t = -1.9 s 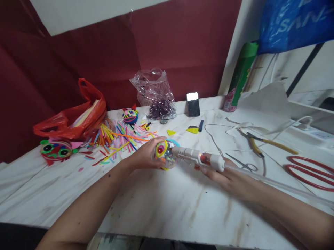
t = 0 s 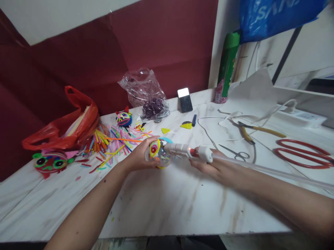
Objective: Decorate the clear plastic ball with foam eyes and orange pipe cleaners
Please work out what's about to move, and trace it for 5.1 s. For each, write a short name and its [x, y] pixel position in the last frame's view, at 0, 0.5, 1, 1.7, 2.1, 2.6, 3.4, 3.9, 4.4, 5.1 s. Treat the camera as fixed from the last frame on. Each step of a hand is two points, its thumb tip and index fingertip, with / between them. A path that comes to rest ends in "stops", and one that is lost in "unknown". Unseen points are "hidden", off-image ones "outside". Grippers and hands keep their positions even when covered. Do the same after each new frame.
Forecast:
white hot glue gun: [190, 152] [189, 154] [190, 151] [200, 139] [198, 139] [195, 139] stops
left hand: [159, 163]/[158, 140] [159, 163]/[158, 140] [159, 163]/[158, 139] [159, 163]/[158, 140] [159, 163]/[158, 140] [160, 164]/[161, 140] [162, 166]/[160, 140] [162, 165]/[163, 141] [164, 167]/[164, 143] [160, 150]/[161, 144]
right hand: [194, 161]/[192, 167] [193, 162]/[190, 167] [194, 159]/[191, 164] [205, 144]/[208, 142] [199, 140]/[195, 137] [169, 147]/[159, 153] [172, 148]/[161, 152] [172, 148]/[161, 153] [177, 137]/[168, 134] [171, 147]/[163, 145]

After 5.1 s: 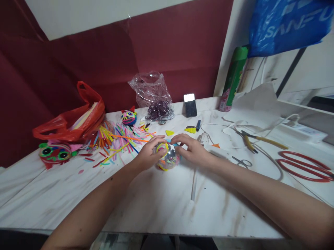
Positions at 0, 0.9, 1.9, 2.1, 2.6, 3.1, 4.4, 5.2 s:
clear plastic ball with foam eyes and blue wrap: [168, 156] [168, 155] [168, 154] [167, 154] [167, 152] [164, 150] [164, 150] [165, 145]
left hand: [167, 150]/[168, 144] [165, 152]/[166, 144] [164, 148]/[164, 142] [164, 148]/[164, 142] [162, 146]/[163, 141] [158, 141]/[158, 140] [156, 140]/[156, 141] [152, 137]/[154, 139]
right hand: [177, 148]/[170, 146] [176, 149]/[170, 144] [217, 102]/[217, 113] [217, 102]/[216, 114] [208, 109]/[210, 117] [183, 136]/[184, 137] [171, 150]/[168, 138] [169, 157]/[169, 134]

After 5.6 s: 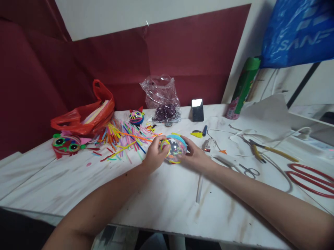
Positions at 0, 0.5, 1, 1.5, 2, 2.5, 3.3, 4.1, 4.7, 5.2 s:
clear plastic ball with foam eyes and blue wrap: [174, 149] [175, 149] [175, 150] [173, 145] [171, 145] [176, 146] [180, 140] [181, 141] [178, 141] [176, 141]
left hand: [168, 146]/[166, 140] [169, 146]/[168, 141] [169, 147]/[168, 141] [167, 141]/[164, 139] [165, 141]/[163, 140] [175, 150]/[171, 144] [181, 145]/[180, 137] [179, 135]/[174, 134] [176, 133]/[171, 133] [178, 148]/[170, 132]
right hand: [177, 155]/[179, 136] [176, 154]/[179, 138] [176, 155]/[178, 138] [177, 152]/[178, 136] [176, 157]/[176, 137] [178, 157]/[175, 139] [185, 145]/[181, 138] [185, 145]/[184, 138] [184, 148]/[184, 133] [182, 148]/[184, 135]

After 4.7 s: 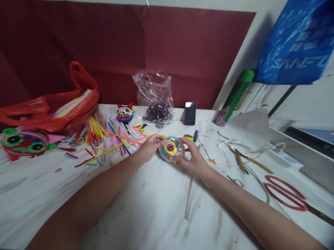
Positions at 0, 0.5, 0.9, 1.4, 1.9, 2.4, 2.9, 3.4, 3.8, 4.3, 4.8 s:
clear plastic ball with foam eyes and blue wrap: [171, 149] [169, 149] [162, 153] stops
white hot glue gun: [200, 152] [200, 152] [200, 152] [200, 152] [202, 155] [193, 152] [187, 157] [188, 160] stops
left hand: [169, 140]/[164, 139] [170, 157]/[162, 137] [159, 150]/[157, 137] [158, 145]/[158, 138] [159, 147]/[159, 138] [157, 146]/[158, 139] [159, 147]/[159, 140] stops
right hand: [176, 157]/[178, 140] [175, 158]/[178, 143] [172, 166]/[171, 150] [199, 143]/[195, 139] [210, 167]/[208, 164] [196, 161]/[190, 169] [191, 166]/[185, 169] [194, 169]/[188, 173] stops

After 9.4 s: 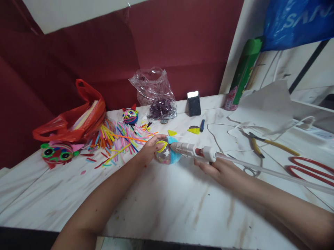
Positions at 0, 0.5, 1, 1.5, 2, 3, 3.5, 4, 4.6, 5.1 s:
white hot glue gun: [194, 151] [194, 151] [197, 149] [216, 125] [204, 143] stops
left hand: [164, 145]/[165, 138] [164, 145]/[165, 138] [164, 145]/[165, 138] [164, 145]/[165, 138] [165, 146]/[166, 138] [170, 149]/[169, 140] [169, 151]/[169, 141] [168, 152]/[169, 141] [163, 145]/[161, 139] [161, 144]/[159, 140]
right hand: [197, 160]/[191, 159] [198, 160]/[192, 161] [200, 158]/[198, 164] [214, 139]/[214, 138] [207, 147]/[206, 144] [180, 148]/[172, 148] [180, 151]/[181, 153] [180, 153]/[179, 153] [179, 156]/[175, 148] [176, 164]/[171, 143]

